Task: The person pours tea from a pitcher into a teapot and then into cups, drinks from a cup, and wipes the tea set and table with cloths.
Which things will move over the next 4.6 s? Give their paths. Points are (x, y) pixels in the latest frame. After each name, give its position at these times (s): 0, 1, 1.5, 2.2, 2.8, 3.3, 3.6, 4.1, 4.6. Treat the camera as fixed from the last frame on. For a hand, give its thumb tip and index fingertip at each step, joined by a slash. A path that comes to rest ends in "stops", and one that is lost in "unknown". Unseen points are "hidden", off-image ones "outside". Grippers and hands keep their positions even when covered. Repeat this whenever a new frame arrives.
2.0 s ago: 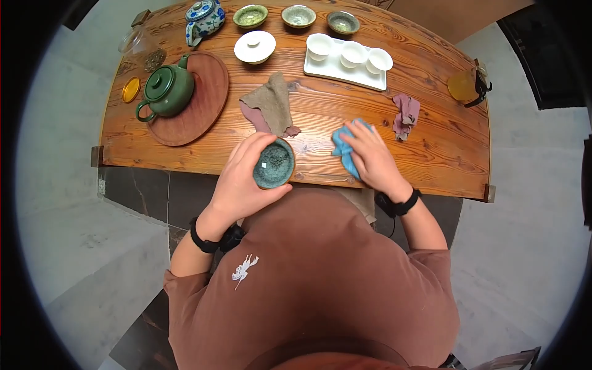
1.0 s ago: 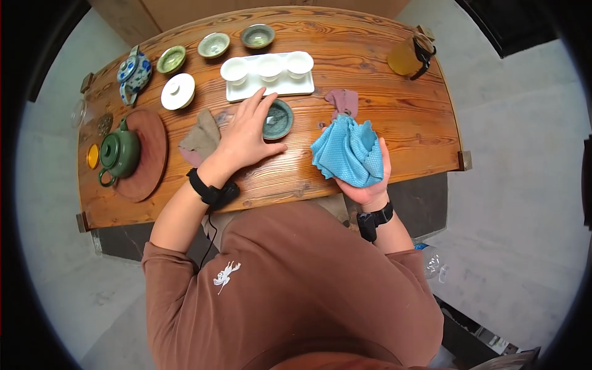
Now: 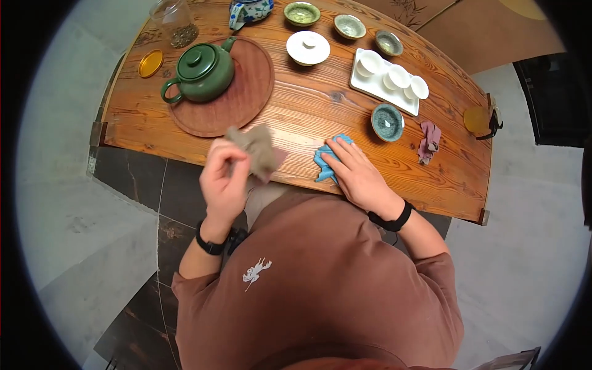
blue cloth: (331, 157) (227, 166) (264, 162) (317, 143) (388, 144) (359, 135) (344, 121) (365, 134) (353, 139)
brown and pink cloth: (258, 151) (168, 199) (176, 192) (257, 153) (323, 114) (324, 104) stops
left hand: (245, 158)/(243, 158) (153, 213)/(143, 216) (161, 204)/(151, 205) (252, 142)/(243, 133) (317, 101)/(314, 79) (345, 133)/(343, 108) (319, 114)/(329, 105) (297, 162)/(313, 126) (336, 141)/(346, 128)
right hand: (339, 172)/(327, 152) (242, 179)/(223, 169) (277, 173)/(256, 161) (327, 148)/(310, 132) (414, 133)/(387, 118) (384, 131)/(350, 110) (378, 118)/(346, 102) (384, 131)/(363, 118) (391, 91)/(353, 92)

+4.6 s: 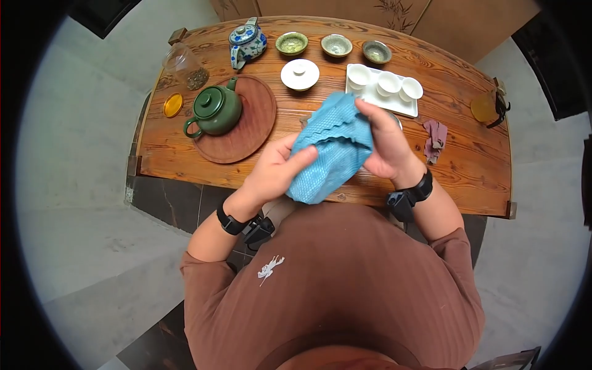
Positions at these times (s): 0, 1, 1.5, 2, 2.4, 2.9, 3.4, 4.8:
blue cloth: (331, 148) (308, 159) (311, 175) (300, 110) (246, 84) (213, 102) (223, 142) (275, 183)
green teapot: (216, 110) (216, 110) (216, 110) (216, 110) (183, 126) (168, 175) (180, 179) (198, 150)
left hand: (313, 152)/(326, 140) (284, 148)/(295, 132) (267, 151)/(271, 131) (189, 117)/(188, 118) (154, 146)/(153, 153) (146, 202)/(146, 210) (158, 206)/(159, 215) (166, 172)/(165, 182)
right hand: (358, 99)/(325, 108) (356, 161)/(332, 160) (315, 171)/(312, 161) (293, 98)/(294, 92) (242, 76)/(243, 65) (221, 114)/(217, 110) (232, 140)/(227, 143) (280, 179)/(268, 180)

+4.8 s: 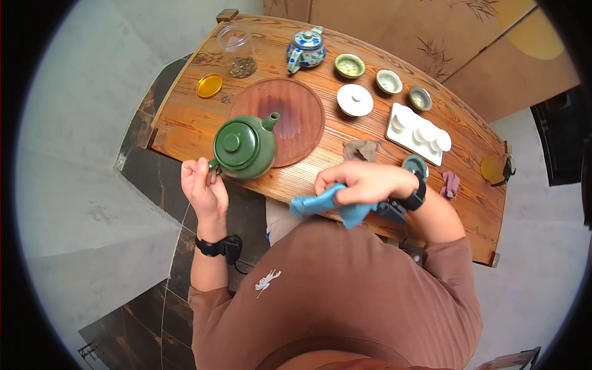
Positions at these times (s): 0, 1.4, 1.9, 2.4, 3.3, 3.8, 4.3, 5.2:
blue cloth: (331, 204) (419, 197) (427, 201) (437, 201) (352, 122) (350, 93) (377, 129) (456, 214)
green teapot: (244, 146) (266, 108) stops
white lidded gaiwan: (354, 100) (354, 100) (354, 100) (358, 103) (304, 188) (307, 188) (324, 175) (357, 94)
left hand: (201, 160)/(197, 170) (228, 109)/(222, 108) (369, 124)/(367, 82) (367, 119)/(360, 85) (320, 208)/(309, 160) (322, 208)/(313, 160) (339, 197)/(335, 150) (371, 112)/(360, 80)
right hand: (338, 202)/(323, 200) (436, 198)/(418, 172) (443, 205)/(427, 182) (446, 201)/(440, 183) (365, 133)/(357, 128) (356, 108)/(351, 101) (388, 126)/(377, 117) (465, 217)/(459, 196)

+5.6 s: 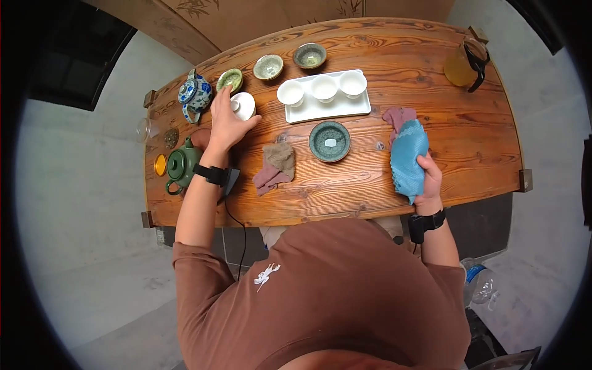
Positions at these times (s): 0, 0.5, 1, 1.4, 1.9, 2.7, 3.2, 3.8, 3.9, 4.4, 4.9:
blue cloth: (409, 160) (410, 159) (408, 158) (408, 159) (409, 160) (447, 166) stops
small white teacup: (290, 93) (293, 92) (264, 126) stops
small white teacup: (324, 89) (324, 89) (324, 89) (324, 89) (324, 89) (373, 144) stops
small white teacup: (352, 84) (352, 84) (352, 84) (352, 84) (352, 84) (352, 84) (352, 84) (393, 75) (408, 77) (425, 95) (401, 94)
left hand: (254, 114)/(230, 86) (302, 103)/(291, 70) (274, 134)/(260, 102) (274, 136)/(262, 106) (321, 112)/(316, 77) (372, 157)/(383, 126) (373, 132)/(373, 95) (390, 87)/(387, 64) (404, 87)/(402, 68) (420, 115)/(424, 83) (322, 145)/(320, 129)
right hand: (419, 155)/(407, 137) (419, 155)/(409, 135) (416, 155)/(406, 134) (418, 155)/(407, 134) (418, 155)/(406, 135) (457, 166)/(451, 142) (456, 165)/(448, 141) (457, 166)/(452, 141) (457, 165)/(451, 141) (457, 166)/(451, 142) (461, 162)/(451, 144)

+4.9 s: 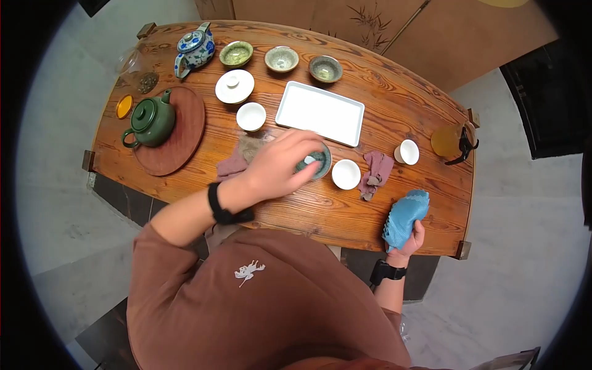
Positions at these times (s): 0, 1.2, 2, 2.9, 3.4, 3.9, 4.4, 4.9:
blue cloth: (405, 219) (285, 93) (286, 109) (332, 121) (336, 107) (333, 105) (303, 94) (285, 104)
left hand: (314, 165)/(320, 149) (273, 156)/(283, 133) stops
right hand: (418, 221)/(414, 202) (294, 107)/(285, 95) (305, 118)/(287, 117) (351, 131)/(341, 128) (351, 109)/(350, 101) (345, 115)/(342, 103) (311, 102)/(313, 96) (296, 112)/(292, 105)

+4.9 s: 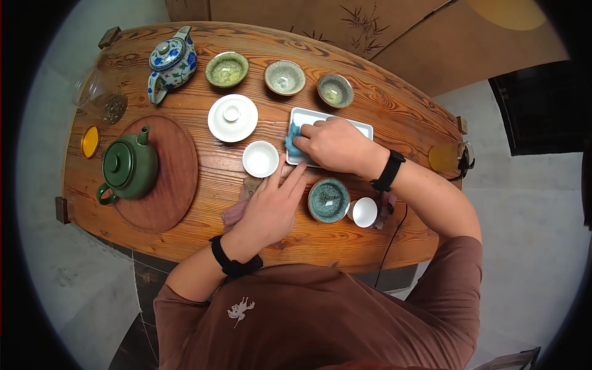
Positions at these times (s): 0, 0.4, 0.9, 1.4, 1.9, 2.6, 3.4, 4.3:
blue cloth: (297, 140) (317, 122) (352, 145) (311, 146) (314, 126) (348, 156) (327, 147) (337, 168)
right hand: (311, 149)/(305, 141) (328, 135)/(327, 125) (364, 154)/(364, 152) (322, 161)/(320, 154) (327, 136)/(325, 130) (357, 167)/(356, 166) (329, 136)/(332, 131) (331, 162)/(328, 153)

